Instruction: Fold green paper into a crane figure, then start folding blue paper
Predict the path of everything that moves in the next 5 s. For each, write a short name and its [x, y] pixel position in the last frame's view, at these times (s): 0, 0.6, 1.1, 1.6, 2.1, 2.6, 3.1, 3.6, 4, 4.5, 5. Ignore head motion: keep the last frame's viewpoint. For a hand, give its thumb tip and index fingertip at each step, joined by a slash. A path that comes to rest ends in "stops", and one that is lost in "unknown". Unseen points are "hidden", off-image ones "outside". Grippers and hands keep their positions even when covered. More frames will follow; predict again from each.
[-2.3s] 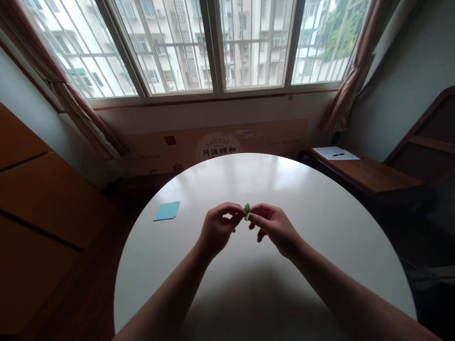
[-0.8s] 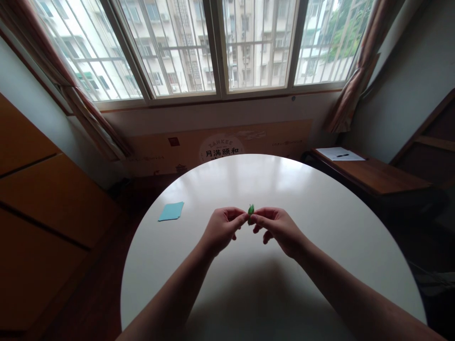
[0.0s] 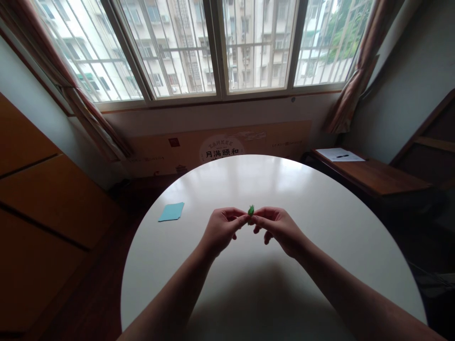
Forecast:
left hand: [253, 217]/[252, 220] [249, 215]/[248, 214] [256, 217]/[256, 215] [254, 213]/[252, 216] [249, 216]/[251, 211] [249, 218]/[249, 214] [250, 216]/[249, 213] [250, 215]/[244, 215] [249, 215]/[249, 214] [251, 217]/[251, 218] [251, 219]/[252, 221]
right hand: [251, 218]/[250, 222] [250, 218]/[251, 220] [252, 218]/[250, 218] [250, 218]/[265, 221] [250, 220]/[266, 221] [253, 219]/[258, 218] [253, 217]/[250, 210] [251, 218]/[250, 216] [250, 218]/[253, 217] stops

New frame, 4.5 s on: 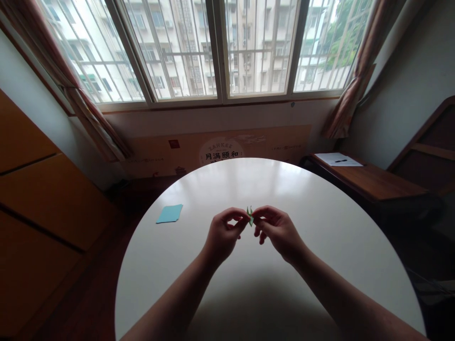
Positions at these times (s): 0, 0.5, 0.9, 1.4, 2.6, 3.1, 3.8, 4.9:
green paper crane: [250, 217] [250, 218] [250, 219] [248, 218] [249, 221] [248, 224] [251, 219] [251, 228]
left hand: [250, 220]/[250, 221] [250, 222]/[251, 224] [254, 219]/[251, 221] [252, 218]/[251, 223] [249, 224]/[249, 228] [249, 227]/[248, 230] [243, 215]/[243, 220] [251, 226]/[251, 225]
right hand: [252, 222]/[252, 219] [251, 222]/[253, 218] [249, 223]/[255, 220] [251, 218]/[249, 224] [248, 226]/[248, 225] [247, 226]/[247, 228] [248, 227]/[249, 225] [250, 229]/[253, 234]

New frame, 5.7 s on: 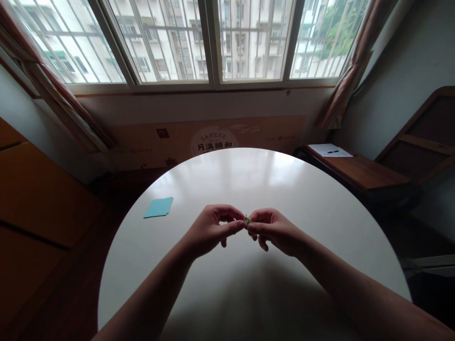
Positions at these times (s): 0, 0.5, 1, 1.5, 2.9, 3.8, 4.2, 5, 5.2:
green paper crane: [247, 222] [248, 219] [250, 219] [252, 218] [252, 232] [251, 231] [252, 230] [251, 227] [250, 227]
left hand: [247, 225]/[246, 226] [248, 224]/[247, 226] [247, 222]/[248, 224] [239, 210]/[236, 208] [253, 235]/[250, 235] [243, 237]/[249, 238] [244, 233]/[249, 236] [241, 229]/[248, 232] [241, 231]/[247, 232]
right hand: [247, 229]/[249, 232] [246, 228]/[246, 229] [247, 225]/[253, 230] [249, 224]/[255, 229] [254, 238]/[260, 242] [250, 239]/[252, 236] [250, 235]/[252, 233] stops

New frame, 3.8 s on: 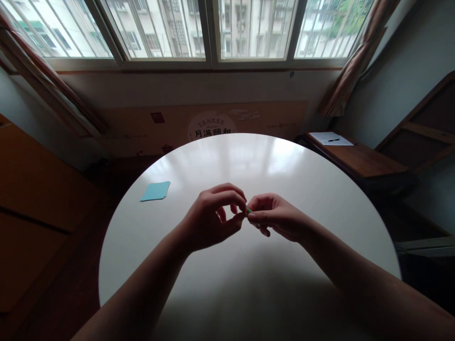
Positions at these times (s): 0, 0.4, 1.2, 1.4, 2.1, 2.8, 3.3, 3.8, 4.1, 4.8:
green paper crane: [248, 211] [249, 210] [248, 207] [247, 207] [247, 207] [248, 202] [252, 201] [253, 200] [256, 201] [253, 193]
left hand: [239, 217]/[246, 217] [240, 213]/[246, 215] [238, 208]/[244, 211] [238, 211]/[243, 212] [247, 212]/[245, 212] [244, 206]/[245, 210] [246, 206]/[250, 208] [246, 206]/[250, 208] [248, 209]/[251, 210] [250, 201]/[248, 201]
right hand: [247, 219]/[249, 217] [247, 214]/[249, 213] [248, 211]/[248, 214] [247, 213]/[248, 214] [246, 214]/[246, 215] [245, 208]/[246, 208] [249, 208]/[248, 207] [250, 206]/[250, 205] [250, 205]/[251, 207] [250, 199]/[249, 195]

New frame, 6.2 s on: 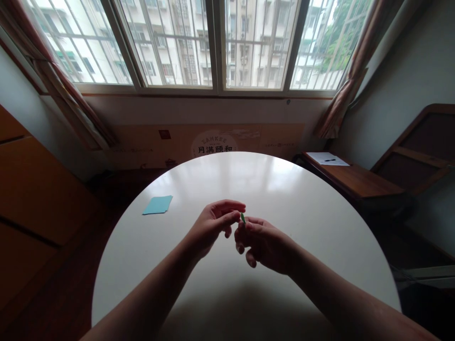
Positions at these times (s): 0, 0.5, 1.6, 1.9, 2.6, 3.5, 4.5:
left hand: [243, 212]/[243, 211] [241, 219]/[242, 212] [242, 216]/[242, 221] [235, 205]/[235, 211] [244, 219]/[244, 225] [243, 214]/[239, 215] [231, 215]/[227, 217]
right hand: [243, 226]/[237, 232] [239, 229]/[246, 233] [241, 225]/[241, 226] [243, 220]/[244, 224] [242, 224]/[246, 229] [246, 219]/[247, 223] [245, 227]/[248, 231]

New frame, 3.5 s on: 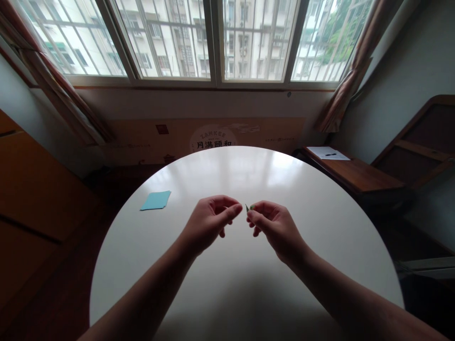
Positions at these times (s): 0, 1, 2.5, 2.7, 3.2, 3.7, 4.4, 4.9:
green paper crane: [250, 210] [245, 219] [245, 224] [243, 225] [246, 220] [250, 218] [257, 203] [244, 210]
left hand: [242, 208]/[238, 210] [229, 210]/[225, 212] [235, 227]/[240, 228] [234, 228]/[240, 230] [240, 223]/[245, 227] [244, 225]/[249, 228] [247, 212]/[246, 210] [240, 205]/[238, 208]
right hand: [245, 214]/[246, 218] [245, 223]/[247, 227] [243, 228]/[247, 232] [242, 229]/[243, 231] [246, 224]/[246, 223] [248, 223]/[249, 224] [255, 207]/[253, 208] [248, 207]/[240, 211]

